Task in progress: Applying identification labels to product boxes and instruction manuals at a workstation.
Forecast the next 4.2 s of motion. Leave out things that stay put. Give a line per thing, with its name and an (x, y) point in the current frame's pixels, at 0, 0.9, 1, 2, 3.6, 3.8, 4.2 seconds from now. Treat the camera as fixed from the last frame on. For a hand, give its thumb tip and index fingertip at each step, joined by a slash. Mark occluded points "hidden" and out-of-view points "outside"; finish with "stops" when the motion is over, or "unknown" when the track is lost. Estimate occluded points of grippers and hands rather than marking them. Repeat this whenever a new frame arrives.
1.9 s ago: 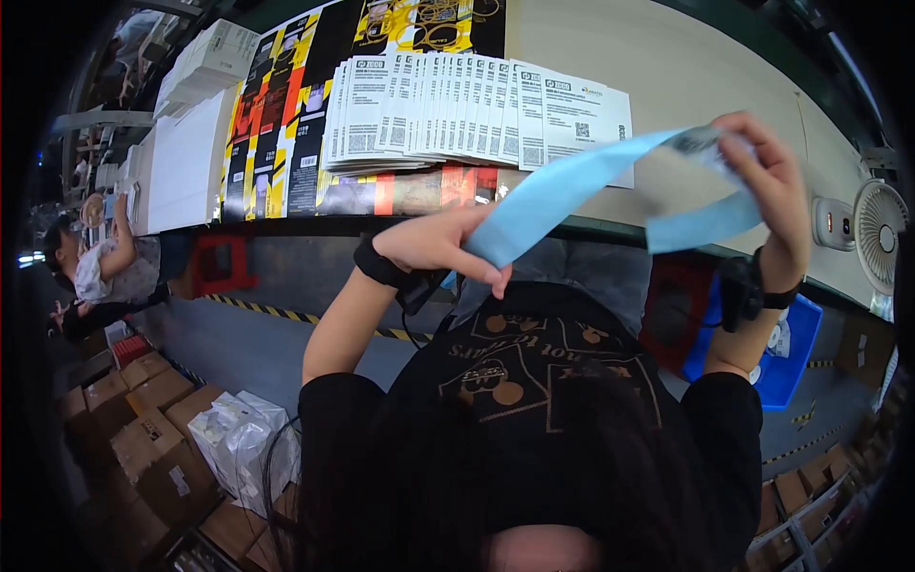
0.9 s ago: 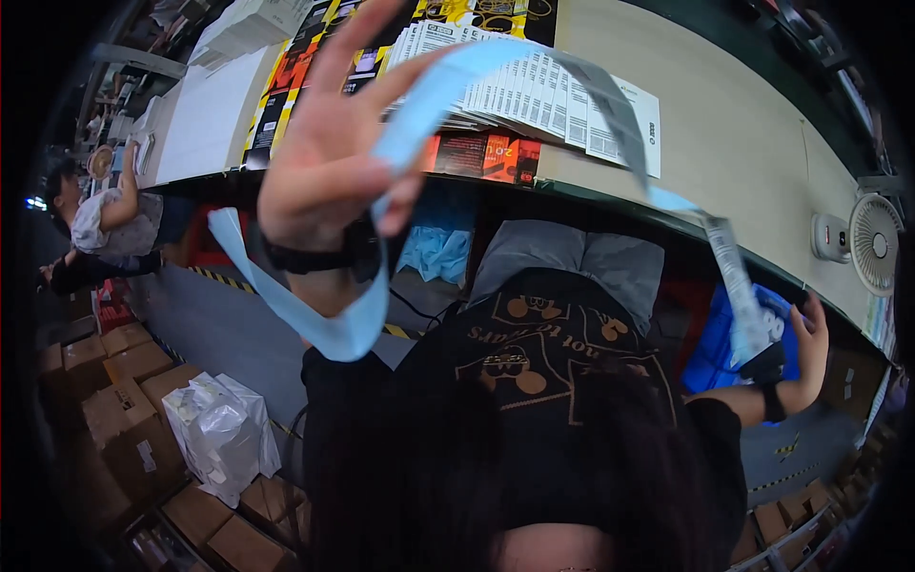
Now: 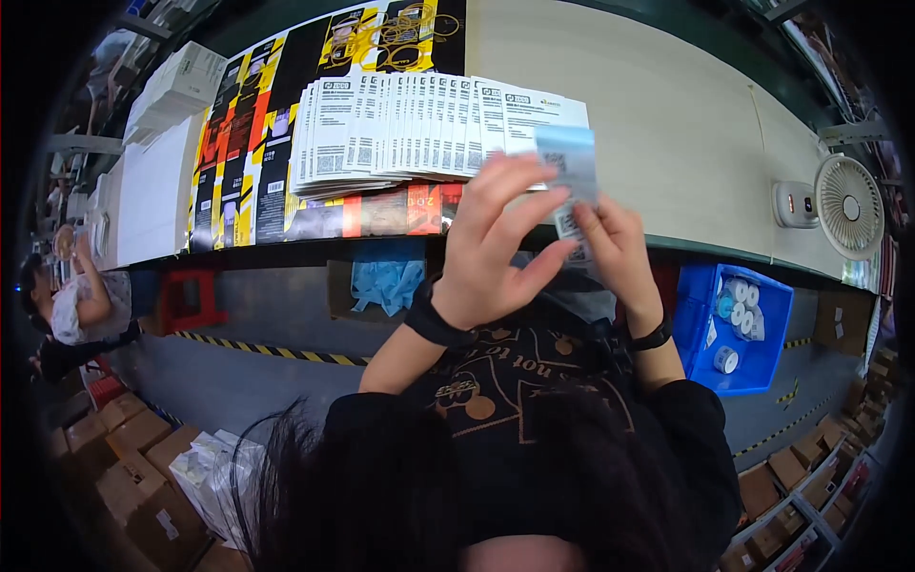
long blue label backing strip: (569, 186) (529, 218) (530, 217) (512, 207) (537, 239) stops
white printed packaging card: (548, 117) (597, 122) (603, 121) (604, 110) stops
small white QR code label: hidden hidden hidden (547, 120) (573, 84) (570, 85) (557, 83)
small white QR code label: hidden hidden hidden (522, 190) (526, 145) stops
left hand: (554, 218)/(550, 176) (513, 184)/(510, 178) (512, 182)/(510, 177) (523, 193)/(513, 190) (521, 236)/(515, 236) stops
right hand: (576, 206)/(566, 208) (561, 198)/(544, 148) (567, 198)/(552, 148) (533, 202)/(546, 145) (539, 145)/(567, 106) (539, 145)/(565, 106) (536, 147)/(558, 107)

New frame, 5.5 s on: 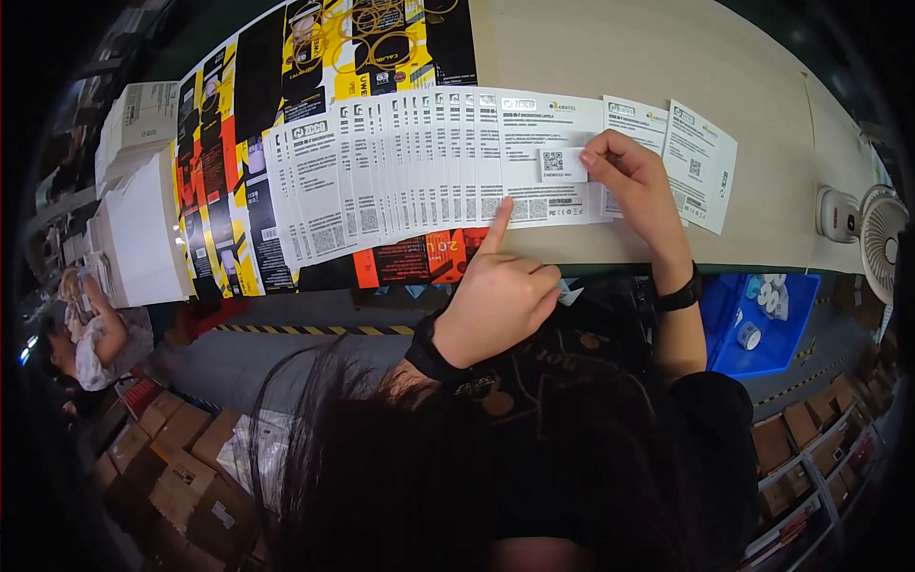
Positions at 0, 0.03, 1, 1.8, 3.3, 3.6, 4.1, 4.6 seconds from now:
long blue label backing strip: (569, 293) (569, 293) (570, 291) (564, 291) (562, 251) (575, 268) (559, 258) (555, 275)
white printed packaging card: (553, 159) (553, 159) (553, 159) (589, 137) (622, 132) stops
small white QR code label: hidden hidden hidden hidden (578, 150) (588, 132) (583, 120) (567, 86)
small white QR code label: hidden hidden hidden hidden (576, 236) (572, 235) (569, 235) (542, 162)
left hand: (554, 290)/(543, 289) (554, 290)/(543, 290) (553, 291)/(543, 291) (541, 290)/(529, 288) (571, 241)/(559, 227) (562, 237)/(557, 230) (551, 248)/(529, 238) (535, 268)/(525, 267)
right hand: (584, 155)/(589, 166) (582, 156)/(588, 167) (575, 158)/(587, 169) (565, 229)/(550, 167) (584, 260)/(593, 172) (585, 243)/(598, 155) (599, 223)/(603, 134) (566, 160)/(577, 96)

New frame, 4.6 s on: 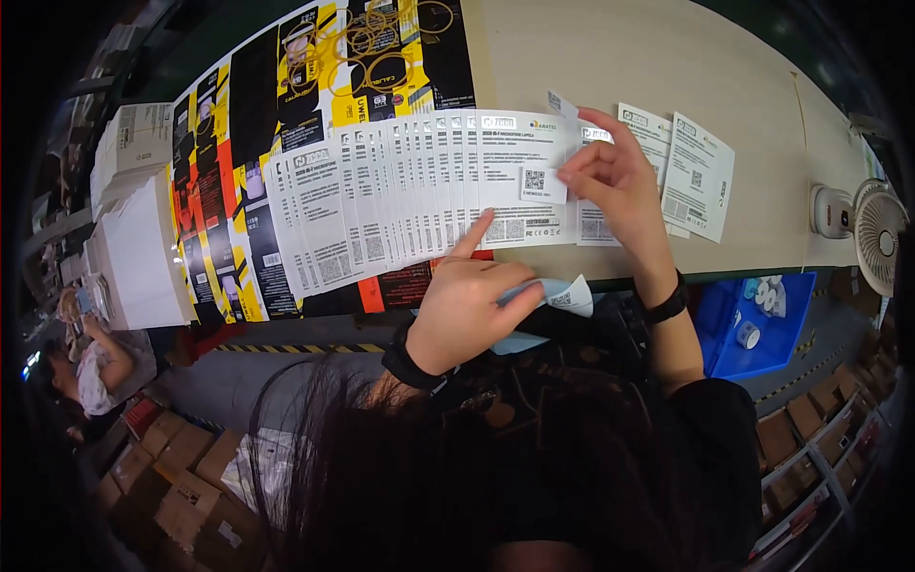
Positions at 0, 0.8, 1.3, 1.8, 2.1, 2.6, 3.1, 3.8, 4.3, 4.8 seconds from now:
white printed packaging card: (526, 177) (526, 177) (526, 177) (570, 160) (603, 148) stops
small white QR code label: (563, 106) (558, 99) (554, 84) (547, 169) (567, 179) (533, 183) (522, 186) (522, 186) (520, 185) (517, 179)
left hand: (538, 289)/(528, 289) (539, 295)/(522, 299) (535, 298)/(528, 295) (536, 307)/(514, 310) (536, 304)/(516, 307) (531, 305)/(521, 304) (532, 306)/(522, 305) (533, 307)/(518, 309) stops
right hand: (564, 180)/(573, 115) (555, 179)/(567, 110) (560, 175)/(561, 110) (563, 265)/(552, 197) (586, 221)/(587, 174) (553, 179)/(558, 177) (536, 184)/(547, 181) (537, 181)/(546, 179) (536, 181)/(545, 179) (531, 174)/(563, 166)

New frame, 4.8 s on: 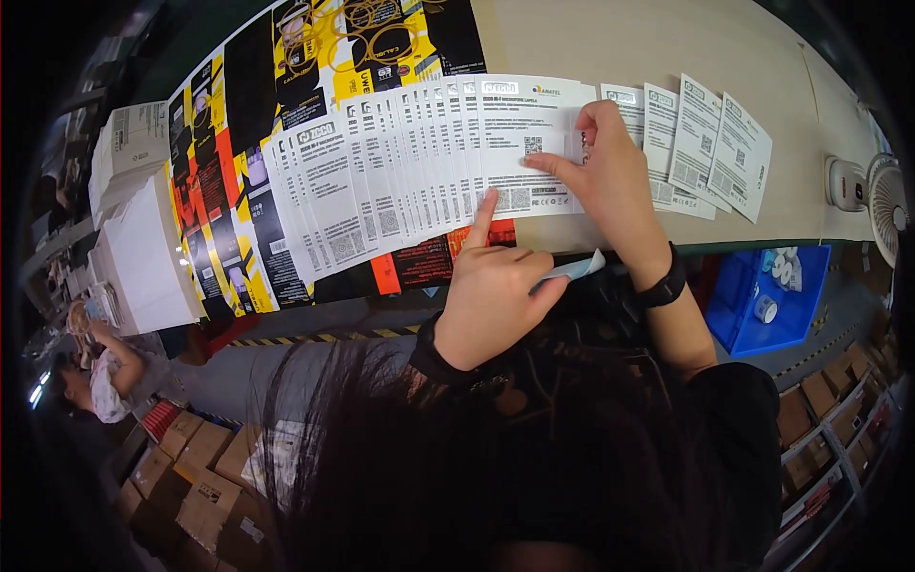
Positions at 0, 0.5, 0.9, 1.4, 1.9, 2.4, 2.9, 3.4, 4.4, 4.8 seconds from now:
long blue label backing strip: (578, 267) (580, 271) (576, 274) (565, 248) (611, 271) (595, 264) (561, 272) (560, 274) (555, 274) (553, 279)
white printed packaging card: (535, 144) (535, 144) (580, 122) (609, 154) stops
white printed packaging card: hidden hidden (525, 148) (525, 148) (525, 148) (525, 148) (525, 148) (525, 148) (525, 148) (534, 131)
small white QR code label: hidden hidden hidden (601, 245) (602, 247) (613, 224) (536, 148) (531, 150) (524, 146) (530, 137)
left hand: (558, 277)/(536, 281) (552, 280)/(538, 281) (541, 274)/(531, 278) (557, 253)/(557, 208) (592, 256)/(604, 200) (591, 255)/(582, 215) (553, 270)/(534, 269) (551, 276)/(532, 275) (552, 271)/(531, 271) (545, 283)/(524, 282)
right hand: (548, 142)/(582, 132) (560, 157)/(579, 138) (562, 224)/(543, 155) (596, 261)/(592, 242) (623, 253)/(623, 226) (629, 221)/(628, 203) (550, 139)/(549, 133) (545, 142)/(544, 136) (542, 141)/(565, 119) (506, 213)/(476, 163)

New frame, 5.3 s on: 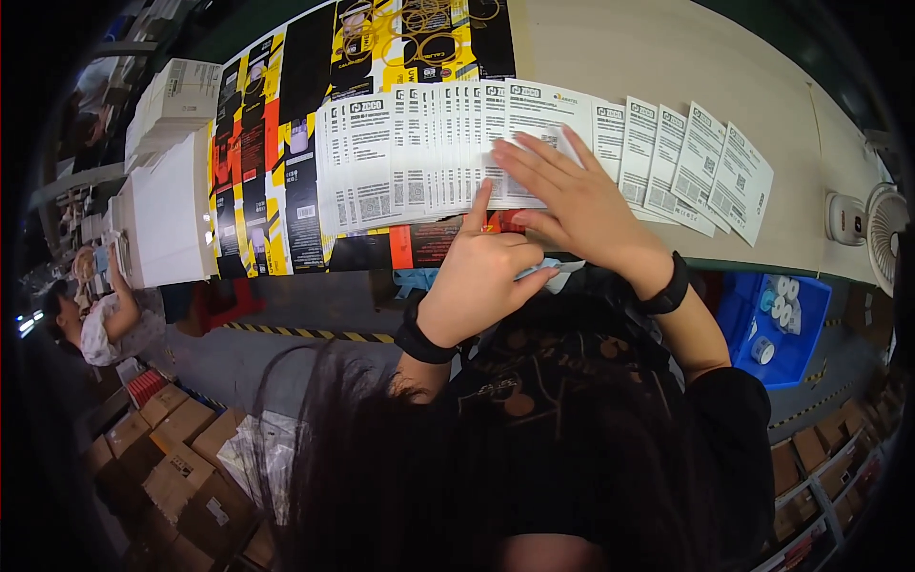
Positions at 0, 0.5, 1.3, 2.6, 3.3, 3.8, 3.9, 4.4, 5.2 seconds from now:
long blue label backing strip: (558, 272) (565, 263) (563, 260) (562, 283) (554, 280) (552, 280) (552, 279) (551, 293) (544, 294)
white printed packaging card: (553, 126) (615, 118) stops
white printed packaging card: (495, 114) (495, 114) (495, 114) (495, 114) (495, 114) (495, 114) (495, 114) (532, 143) (579, 107)
small white QR code label: hidden hidden (611, 136) (561, 88) (543, 83) (537, 81) (539, 100) (545, 124) (554, 167)
small white QR code label: hidden hidden (585, 256) (552, 150) (536, 152) (531, 151) (530, 151) (531, 148) hidden
left hand: (549, 271)/(526, 272) (552, 264)/(536, 254) (566, 259)/(559, 241) (568, 275)/(545, 256) (560, 265)/(542, 255) (556, 264)/(538, 256) (559, 261)/(535, 257) (546, 281)/(530, 270) (541, 281)/(523, 274)
right hand: (523, 216)/(502, 153) (591, 262)/(577, 221) (607, 231)/(623, 153) (567, 141)/(575, 88) (544, 141)/(554, 81) (536, 148)/(546, 82) (534, 154)/(543, 86) (548, 150)/(561, 77) (575, 174)/(569, 151)

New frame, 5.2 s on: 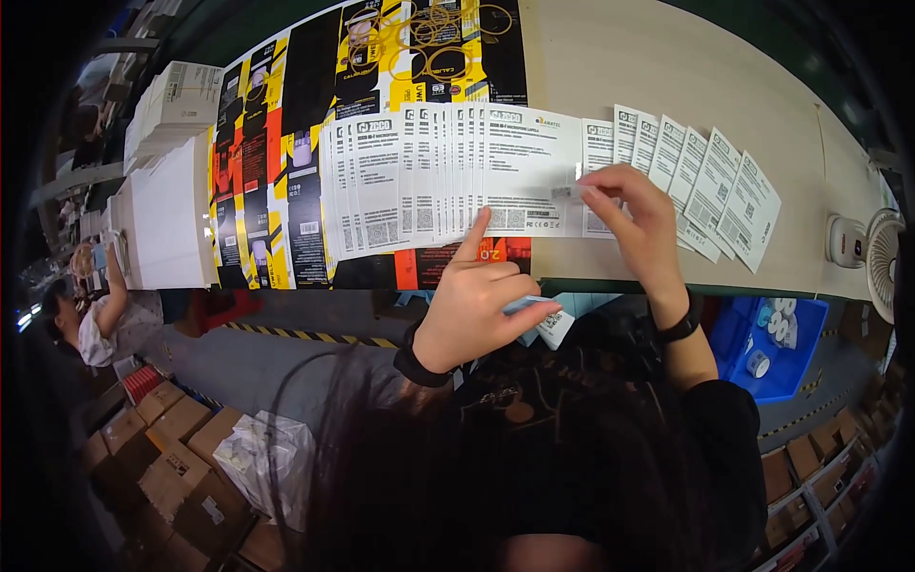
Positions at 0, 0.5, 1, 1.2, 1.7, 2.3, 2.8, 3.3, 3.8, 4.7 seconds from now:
long blue label backing strip: (550, 320) (551, 321) (549, 319) (548, 319) (546, 317) (547, 324) (545, 325) (555, 272) (577, 292) (572, 283)
white printed packaging card: (532, 170) (532, 170) (532, 170) (532, 170) (532, 170) (543, 161) (570, 148) (592, 179) stops
small white QR code label: (566, 193) (540, 177) (537, 178) (536, 178) (532, 172) (539, 170) hidden hidden hidden hidden
small white QR code label: hidden hidden hidden hidden hidden hidden hidden (566, 262) (576, 261) (601, 152)
right hand: (587, 201)/(581, 177) (555, 168)/(551, 163) (550, 170)/(548, 166) (547, 169)/(548, 166) (542, 166)/(567, 140) (516, 248)/(492, 188) (548, 235)/(536, 173) (577, 287)/(573, 264) (588, 268)/(592, 257) (579, 256)/(611, 158)

